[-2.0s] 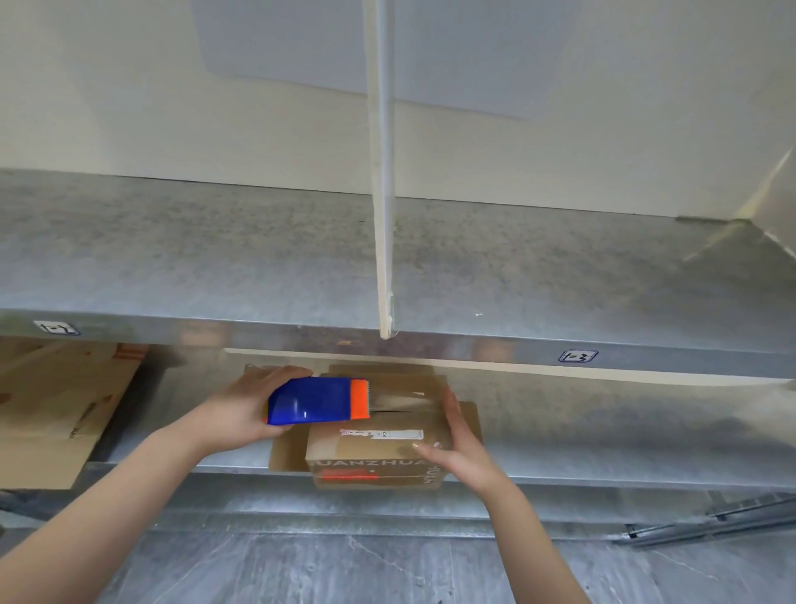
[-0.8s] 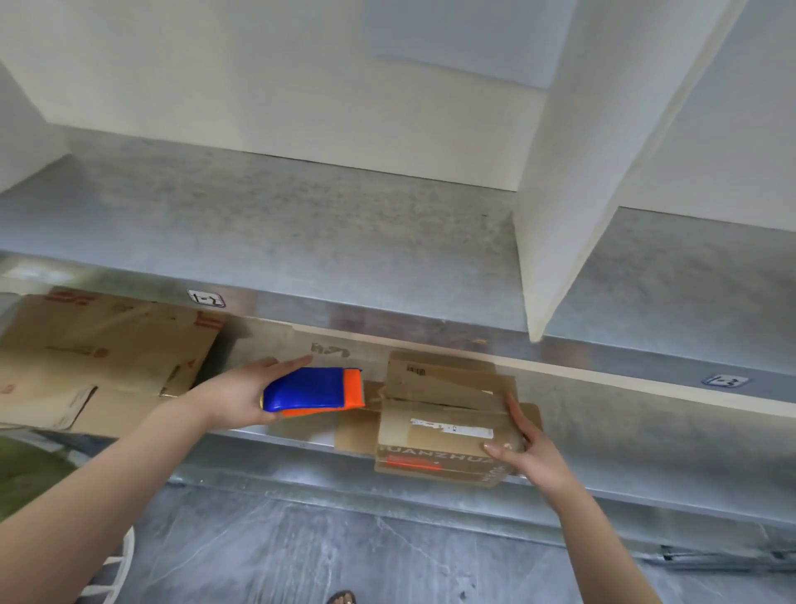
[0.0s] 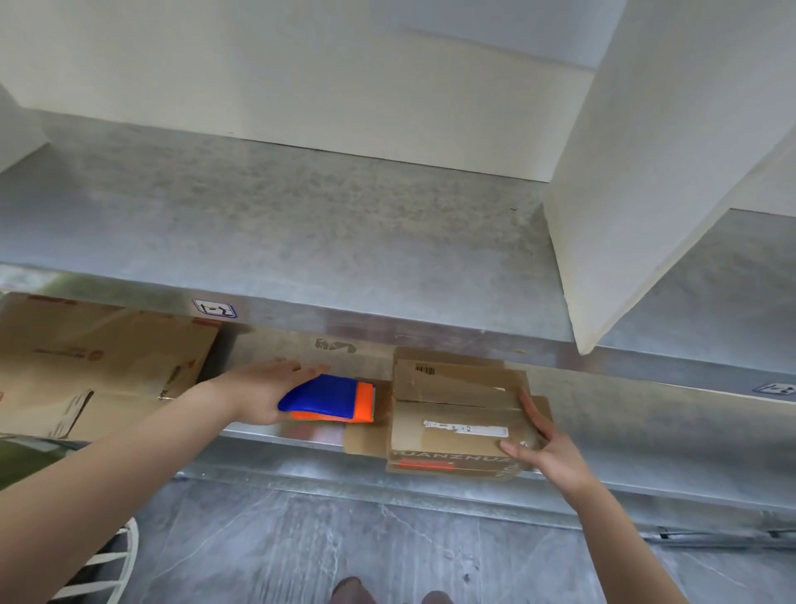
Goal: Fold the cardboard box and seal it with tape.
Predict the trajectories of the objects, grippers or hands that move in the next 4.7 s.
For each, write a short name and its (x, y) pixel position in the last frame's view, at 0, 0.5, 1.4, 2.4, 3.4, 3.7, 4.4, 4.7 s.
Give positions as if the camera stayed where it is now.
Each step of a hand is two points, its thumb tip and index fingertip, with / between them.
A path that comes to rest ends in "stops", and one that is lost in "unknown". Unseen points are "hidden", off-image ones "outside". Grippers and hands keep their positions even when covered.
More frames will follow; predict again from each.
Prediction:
small brown cardboard box: (455, 415) (454, 415) (457, 413) (458, 419) (448, 486) (447, 480) (448, 459) (442, 434)
blue and orange tape dispenser: (323, 400) (341, 405) (280, 381) stops
left hand: (306, 402)/(330, 359) (326, 414)/(334, 389) (320, 405)/(321, 355) (433, 433)/(426, 367) (430, 494)/(402, 455) (432, 549)/(422, 451) (419, 523)/(406, 445) (409, 491)/(411, 427)
right hand: (497, 444)/(515, 389) (495, 444)/(513, 389) (493, 440)/(515, 391) (496, 451)/(522, 397) (499, 511)/(527, 471) (503, 503)/(522, 453) (472, 539)/(486, 456) (456, 505)/(471, 434)

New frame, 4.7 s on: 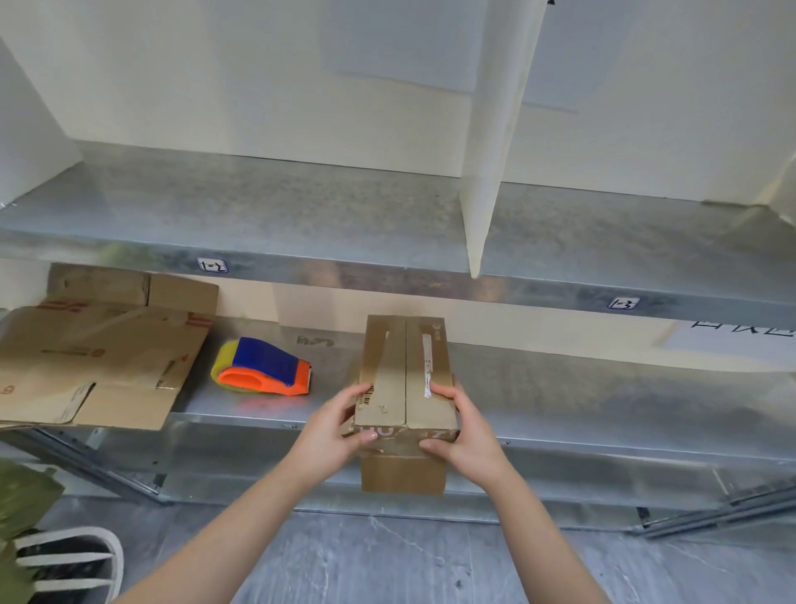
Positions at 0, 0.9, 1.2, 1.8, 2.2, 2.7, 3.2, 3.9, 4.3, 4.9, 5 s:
small brown cardboard box: (405, 396) (399, 369) stops
blue and orange tape dispenser: (261, 367) (261, 367) (258, 366) (275, 372) (273, 371) (246, 358) (314, 363) (282, 378) (292, 385) (305, 383) (292, 392)
left hand: (376, 437)/(375, 384) (368, 404)/(357, 344) (287, 399)/(287, 357) (259, 376)/(275, 335) (245, 375)/(264, 346) (197, 362)/(224, 327) (282, 384)/(295, 332) (262, 404)/(272, 359) (274, 406)/(286, 363) (290, 394)/(302, 348) (272, 407)/(287, 359)
right hand: (416, 447)/(425, 386) (423, 398)/(429, 360) (326, 394)/(329, 355) (293, 385)/(311, 357) (295, 372)/(321, 370) (300, 356)/(286, 362) (372, 377)/(365, 380) (484, 389)/(483, 399) (454, 393)/(452, 400) (416, 390)/(423, 354) (419, 389)/(429, 353)

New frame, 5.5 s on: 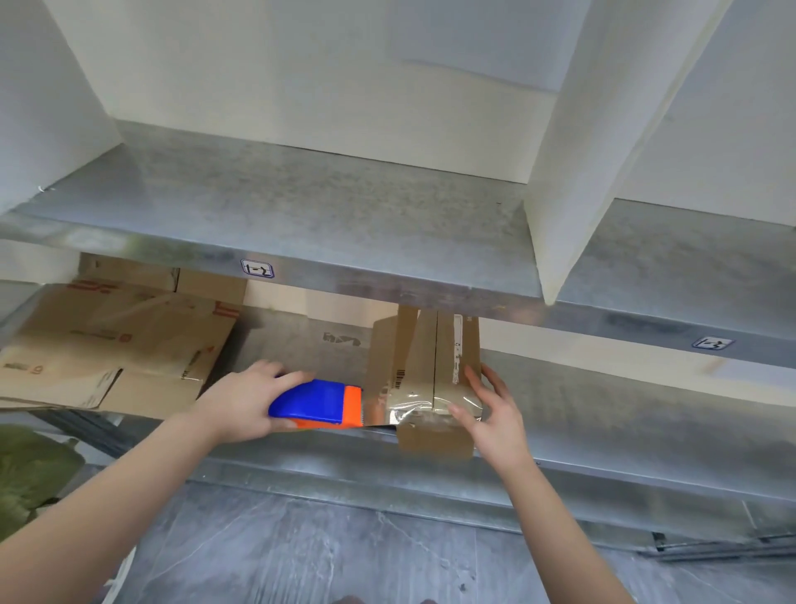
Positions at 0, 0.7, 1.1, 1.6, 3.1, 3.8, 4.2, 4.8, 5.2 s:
small brown cardboard box: (430, 377) (429, 377) (427, 379) (428, 378) (444, 376) (444, 376) (447, 376) (450, 392) (442, 392)
blue and orange tape dispenser: (311, 405) (339, 413) (282, 382) (270, 380) stops
left hand: (305, 419)/(315, 372) (339, 419)/(347, 378) (269, 394)/(288, 355) (374, 394)/(374, 351) (431, 412)/(412, 368) (408, 402)/(414, 356) (423, 415)/(415, 358) (408, 386)/(400, 329) (412, 377)/(404, 322)
right hand: (449, 404)/(462, 369) (448, 406)/(460, 368) (446, 404)/(459, 369) (445, 408)/(462, 367) (464, 420)/(479, 382) (481, 420)/(475, 383) (473, 408)/(493, 374) (510, 403)/(541, 389) (451, 452)/(501, 412)

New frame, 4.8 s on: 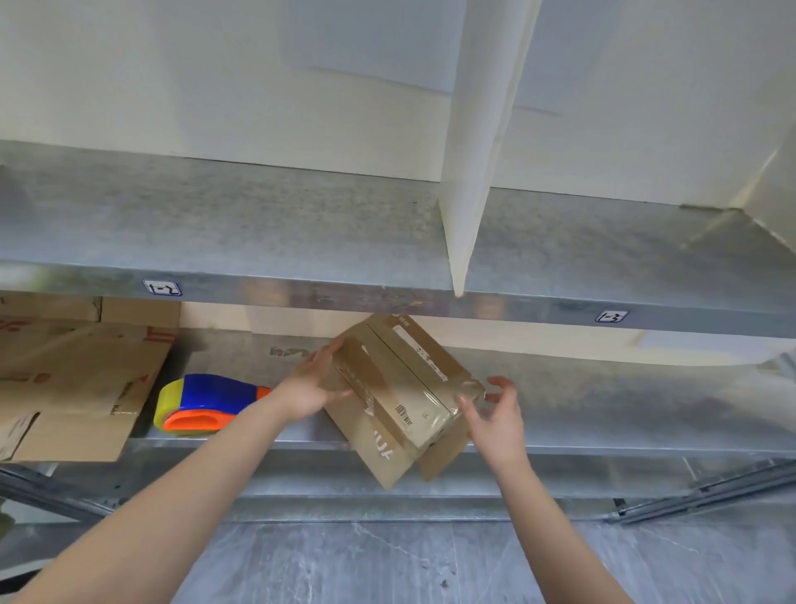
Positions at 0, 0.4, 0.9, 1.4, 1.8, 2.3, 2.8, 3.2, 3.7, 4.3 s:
small brown cardboard box: (398, 392) (390, 394) (418, 397) (418, 405) (393, 413) (383, 381) (383, 387) (381, 411) stops
left hand: (354, 391)/(343, 335) (358, 382)/(346, 328) (374, 439)/(354, 384) (372, 434)/(375, 357) (359, 471)/(354, 406) (347, 436)/(351, 394) (357, 455)/(350, 385) (354, 472)/(349, 401) (292, 477)/(289, 405) (208, 419)/(219, 373)
right hand: (453, 396)/(483, 378) (401, 452)/(446, 405) (467, 411)/(482, 384) (393, 457)/(422, 413) (387, 479)/(397, 420) (404, 447)/(411, 389) (397, 458)/(411, 390) (392, 481)/(406, 406) (330, 449)/(333, 404) (252, 431)/(276, 401)

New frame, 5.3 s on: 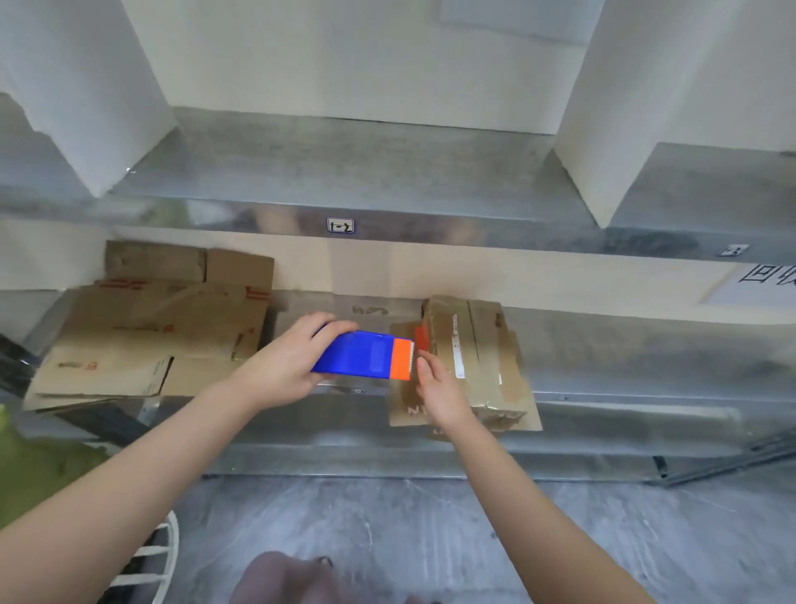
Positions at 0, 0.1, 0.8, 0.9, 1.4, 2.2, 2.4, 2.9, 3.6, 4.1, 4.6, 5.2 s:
small brown cardboard box: (469, 364) (469, 364) (469, 364) (469, 364) (469, 364) (469, 364) (469, 364) (465, 343) (463, 339) stops
blue and orange tape dispenser: (361, 355) (382, 358) (459, 375) (460, 375) (408, 406) (401, 399) (403, 396) (403, 391) (385, 384) (380, 378) (383, 393) (383, 383)
left hand: (327, 368)/(351, 324) (351, 375)/(371, 327) (426, 399)/(444, 342) (433, 400)/(445, 342) (388, 427)/(400, 380) (387, 416)/(385, 368) (388, 413)/(390, 368) (389, 407)/(390, 366) (363, 406)/(378, 363) (363, 387)/(383, 348) (377, 407)/(383, 362) (361, 398)/(384, 358)
right hand: (416, 359)/(414, 352) (432, 365)/(422, 357) (495, 382)/(482, 377) (502, 383)/(495, 388) (558, 405)/(556, 413) (520, 406)/(512, 407) (516, 401)/(535, 396) (501, 390)/(509, 350) (493, 385)/(502, 342) stops

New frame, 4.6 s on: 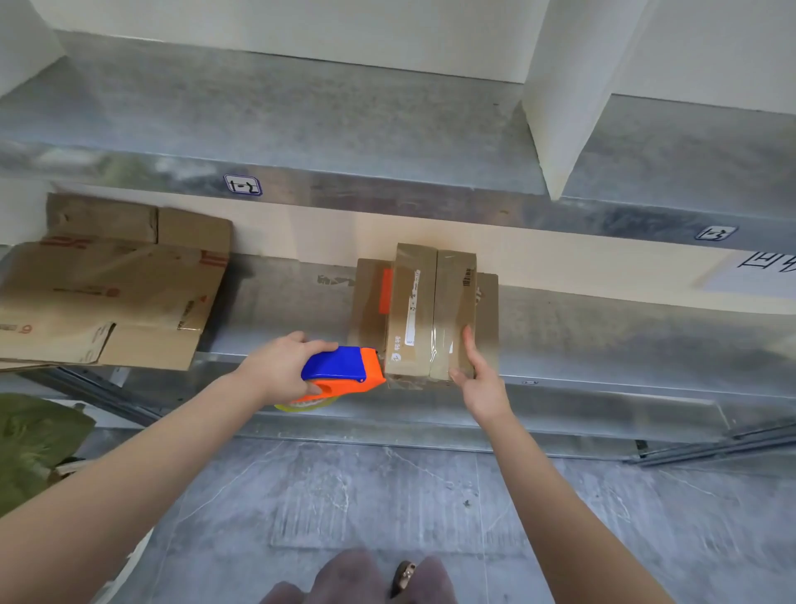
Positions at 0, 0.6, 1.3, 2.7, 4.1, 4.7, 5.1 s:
small brown cardboard box: (429, 316) (429, 314) (429, 314) (426, 313) (438, 352) (435, 363) (441, 376)
blue and orange tape dispenser: (331, 372) (329, 362) (285, 323) stops
left hand: (327, 385)/(338, 338) (311, 375)/(338, 334) (262, 345)/(288, 301) (409, 387)/(378, 336) (425, 323)/(408, 274) (408, 307)/(411, 295) (418, 328)/(417, 312)
right hand: (453, 368)/(465, 324) (454, 367)/(467, 324) (452, 367)/(467, 323) (452, 372)/(479, 337) (497, 326)/(511, 289) (509, 321)/(502, 298) (505, 331)/(511, 300)

